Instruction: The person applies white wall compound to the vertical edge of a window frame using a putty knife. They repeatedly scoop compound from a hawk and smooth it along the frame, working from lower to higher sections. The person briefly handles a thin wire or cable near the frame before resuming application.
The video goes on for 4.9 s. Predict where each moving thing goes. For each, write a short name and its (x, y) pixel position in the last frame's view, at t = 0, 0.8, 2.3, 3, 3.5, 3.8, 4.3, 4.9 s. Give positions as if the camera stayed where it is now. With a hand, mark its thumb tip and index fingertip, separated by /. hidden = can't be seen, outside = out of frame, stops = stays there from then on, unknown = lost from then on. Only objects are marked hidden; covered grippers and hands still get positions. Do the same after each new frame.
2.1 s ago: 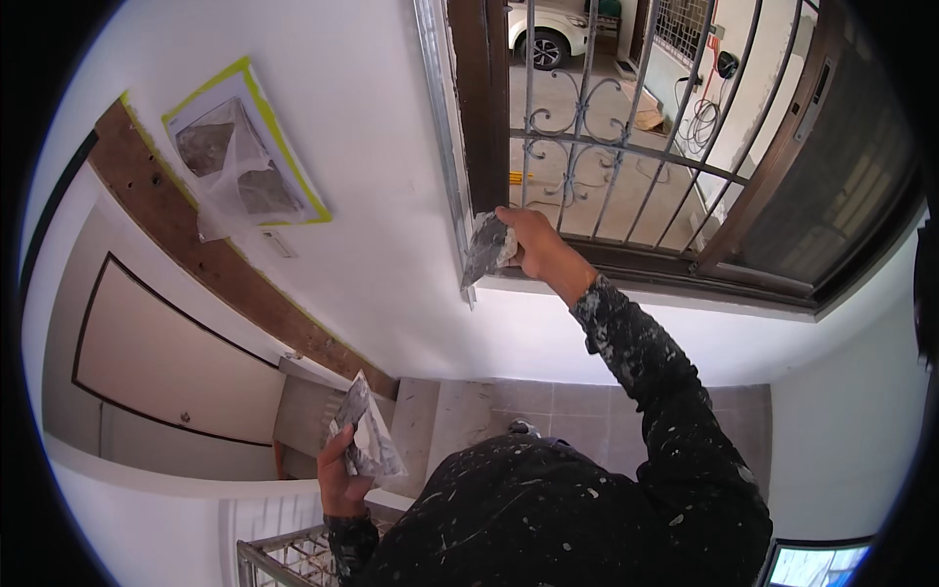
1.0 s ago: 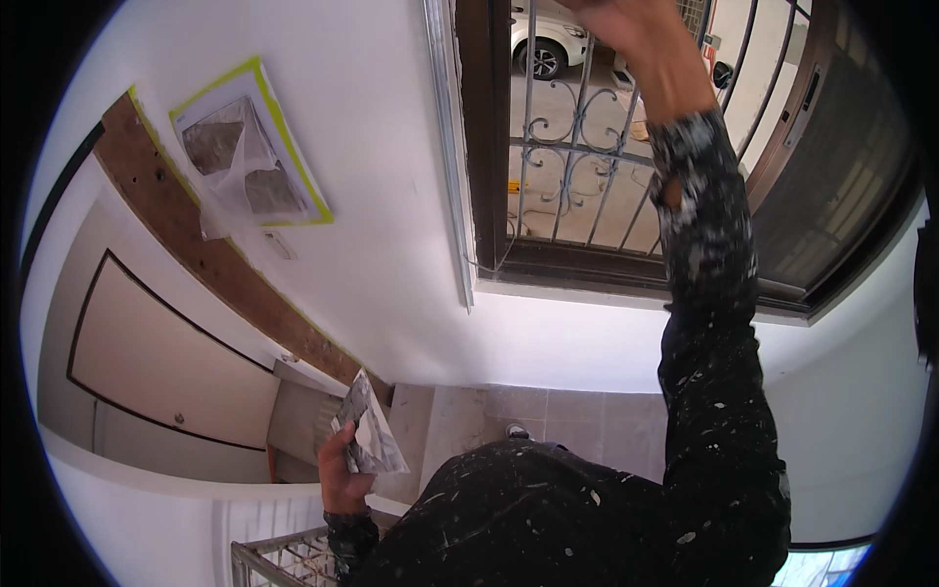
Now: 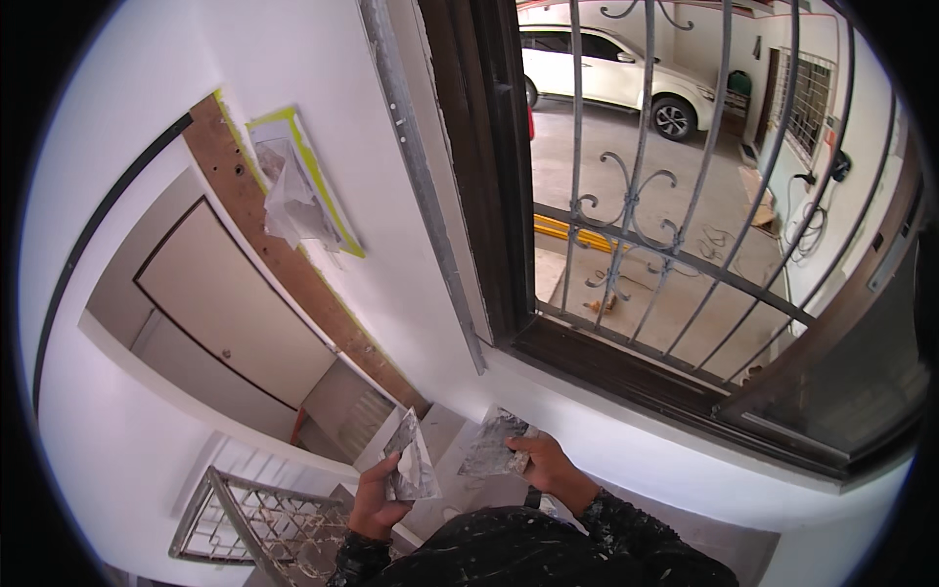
metal putty scraper with dark grip: (494, 445) (452, 171) (468, 148) (441, 125) (465, 360) (489, 342) (479, 313) (444, 186)
wide metal blade with lump of white compound: (409, 459) (349, 434) (344, 430) (346, 416) (360, 370) (392, 372) (341, 347) (289, 379)
left hand: (396, 455)/(408, 443) (334, 425)/(350, 417) (330, 420)/(345, 416) (329, 404)/(347, 398) (343, 357)/(371, 342) (374, 349)/(398, 327) (324, 336)/(348, 313) (274, 366)/(291, 350)
right hand: (507, 444)/(500, 428) (431, 211)/(462, 171) (463, 99)/(464, 126) (442, 155)/(464, 124) (486, 398)/(436, 379) (532, 383)/(481, 380) (503, 345)/(482, 315) (431, 205)/(454, 178)

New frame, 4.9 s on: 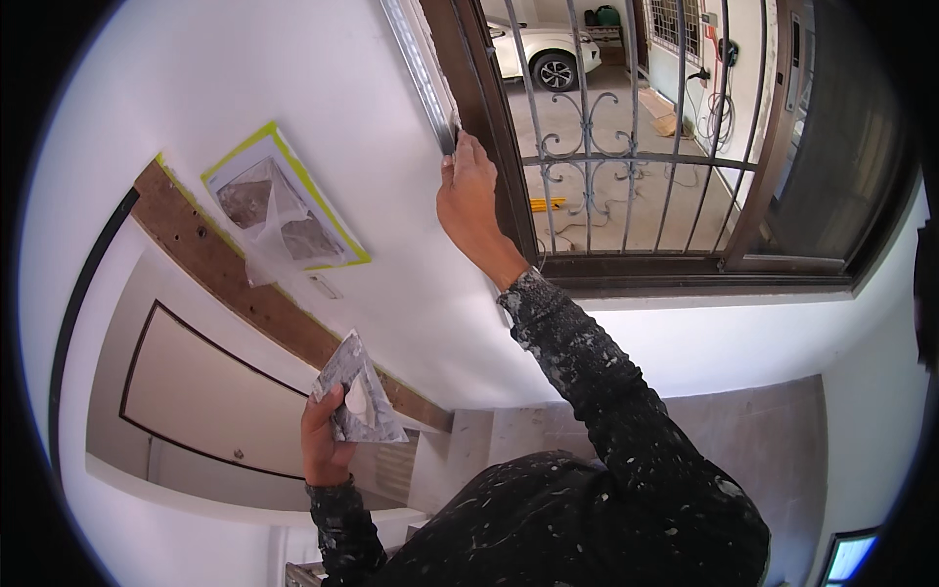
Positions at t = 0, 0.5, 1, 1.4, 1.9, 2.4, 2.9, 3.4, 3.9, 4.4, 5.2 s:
metal putty scraper with dark grip: (455, 144) (507, 206) (492, 193) (481, 140) (463, 60) (524, 153) (478, 203) (509, 232) (498, 247) (488, 207) (471, 125)
wide metal blade with lump of white compound: (358, 395) (346, 410) (347, 411) (351, 414) (358, 415) (371, 416) (389, 415) stops
left hand: (338, 387)/(346, 365) (326, 407)/(335, 388) (328, 408)/(338, 389) (333, 412)/(341, 393) (340, 412)/(349, 394) (352, 413)/(360, 395) (370, 413)/(377, 392) stops
right hand: (450, 162)/(461, 135) (513, 169)/(507, 175) (492, 145)/(491, 158) (479, 90)/(481, 111) (455, 13)/(464, 37) (525, 164)/(526, 156) (468, 227)/(486, 202) (504, 245)/(515, 229) (502, 205)/(496, 220) (483, 162)/(479, 185) (456, 88)/(467, 125)

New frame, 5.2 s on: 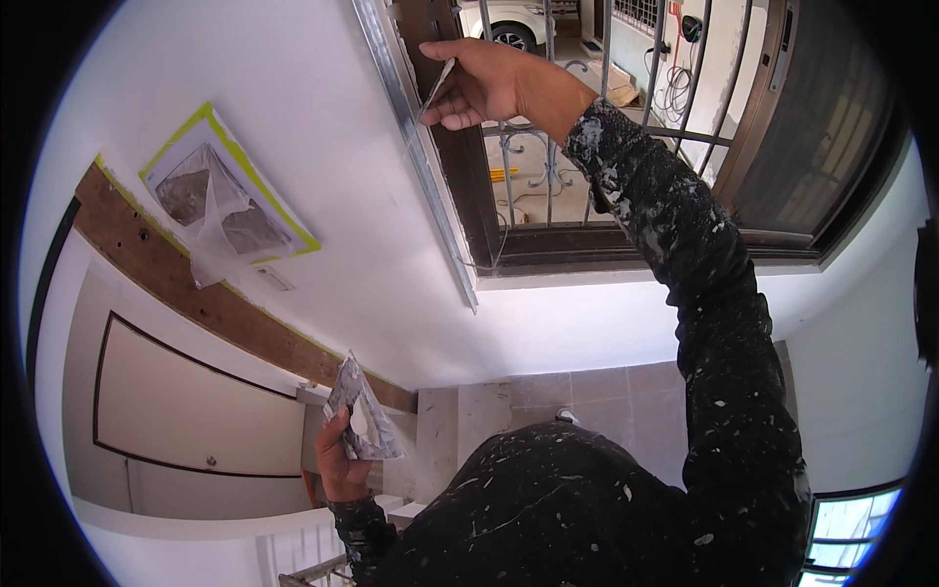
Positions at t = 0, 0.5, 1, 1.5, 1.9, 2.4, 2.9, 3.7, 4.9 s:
metal putty scraper with dark grip: (434, 92) (408, 52) outside (454, 347) (506, 288) (485, 276) (477, 261) (461, 187) (523, 321)
wide metal blade with lump of white compound: (362, 412) (361, 410) (371, 397) (434, 399) (403, 383) (398, 403) (396, 407) (393, 417) (498, 378)
left hand: (341, 410)/(348, 391) (340, 407)/(348, 388) (346, 394)/(357, 374) (412, 378)/(426, 363) (385, 383)/(393, 367) (379, 404)/(386, 383) (376, 407)/(385, 393) (372, 418)/(382, 401) (479, 380)/(487, 368)
right hand: (420, 50)/(429, 92) (397, 7)/(402, 44) outside (487, 376)/(447, 366) (516, 266)/(506, 270) (489, 248)/(482, 252) (476, 228)/(471, 237) (453, 144)/(450, 159) (557, 337)/(527, 326)

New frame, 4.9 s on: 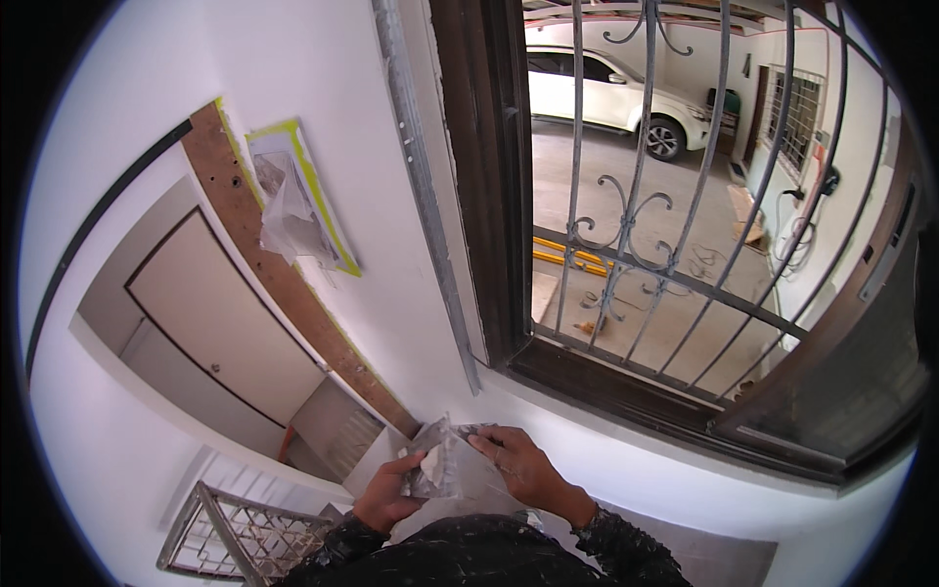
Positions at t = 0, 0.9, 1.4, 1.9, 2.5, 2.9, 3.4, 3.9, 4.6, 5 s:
metal putty scraper with dark grip: (472, 433) (453, 390) (385, 451) (411, 426) (407, 459) (448, 381) (434, 108) (421, 84) (471, 67) (437, 68)
wide metal blade with lump of white compound: (434, 462) (383, 438) (342, 454) (335, 455) (363, 478) (313, 463) (293, 474) (286, 475) (299, 483) (304, 488)
left hand: (416, 454)/(432, 449) (366, 413)/(378, 403) (326, 434)/(341, 414) (311, 444)/(329, 425) (346, 466)/(356, 433) (293, 451)/(310, 429) (276, 468)/(282, 441) (270, 472)/(275, 450) (281, 481)/(287, 456) (287, 486)/(296, 463)
right hand: (497, 462)/(470, 439) (504, 413)/(463, 412) (428, 482)/(392, 482) (443, 452)/(393, 455) (457, 486)/(413, 492) (460, 396)/(455, 367) (421, 121)/(449, 85) (400, 111)/(436, 78) (480, 106)/(481, 63) (455, 88)/(447, 56)

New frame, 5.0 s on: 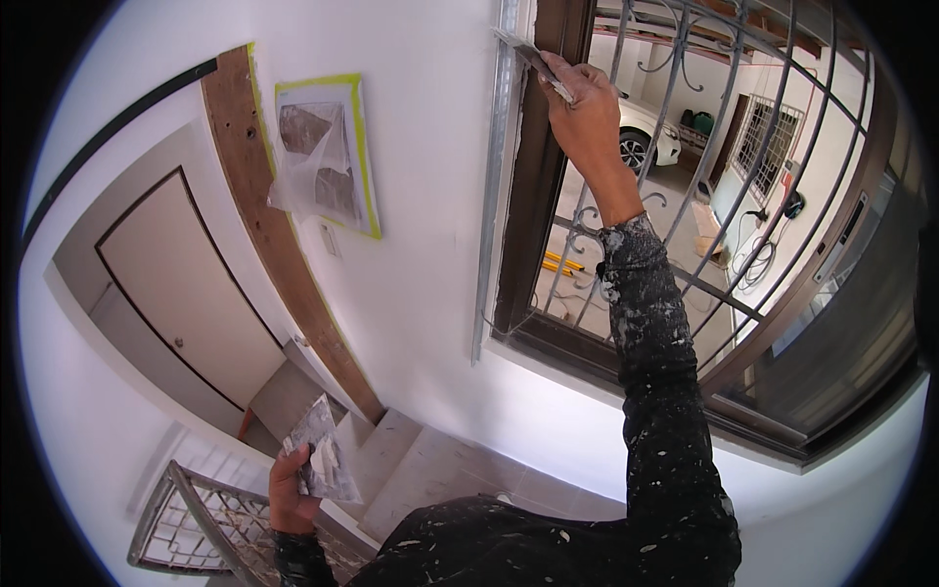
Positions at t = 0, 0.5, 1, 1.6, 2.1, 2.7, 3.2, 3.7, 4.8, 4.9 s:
metal putty scraper with dark grip: (534, 63) (511, 154) (575, 67) (519, 10) (552, 34) (517, 128) (516, 210) (520, 69) (509, 82) (505, 103)
right hand: (545, 82)/(545, 56) (531, 188)/(525, 142) (567, 110)/(574, 105) (521, 40)/(530, 41) (550, 49)/(557, 29) (538, 162)/(528, 114) (533, 230)/(534, 180) (539, 107)/(538, 59) (519, 123)/(531, 71) (518, 142)/(527, 89)

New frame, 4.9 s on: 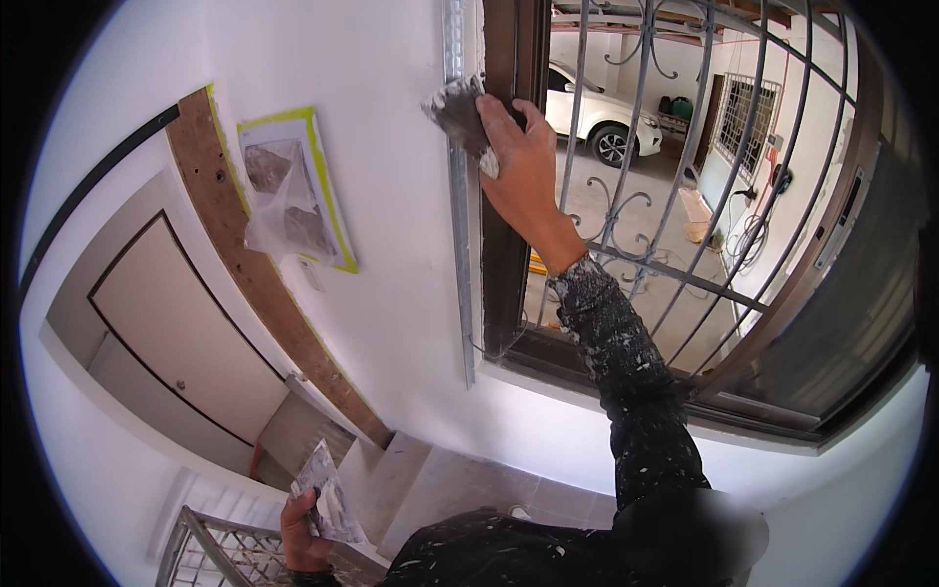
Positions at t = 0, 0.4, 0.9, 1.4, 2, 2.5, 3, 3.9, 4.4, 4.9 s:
metal putty scraper with dark grip: (462, 120) (462, 199) (517, 305) (435, 436) (489, 164) (464, 72) (459, 182) (543, 318) (471, 396) (508, 296)
wide metal blade with lump of white compound: (327, 496) (334, 491) (344, 463) (373, 389) (339, 434) (315, 452) (310, 454) (337, 404) (350, 344) (370, 350)
left hand: (310, 495)/(316, 467) (317, 489)/(322, 464) (321, 462)/(330, 437) (360, 389)/(379, 374) (314, 429)/(332, 408) (294, 450)/(301, 430) (289, 452)/(295, 433) (317, 397)/(335, 375) (329, 332)/(351, 315) (340, 326)/(353, 298)
right hand: (482, 160)/(484, 102) (481, 229)/(483, 175) (518, 335)/(518, 286) (458, 427)/(408, 399) (517, 211)/(506, 150) (480, 113)/(488, 59) (473, 212)/(481, 163) (523, 337)/(513, 298) (477, 384)/(455, 360) (569, 315)/(520, 299)

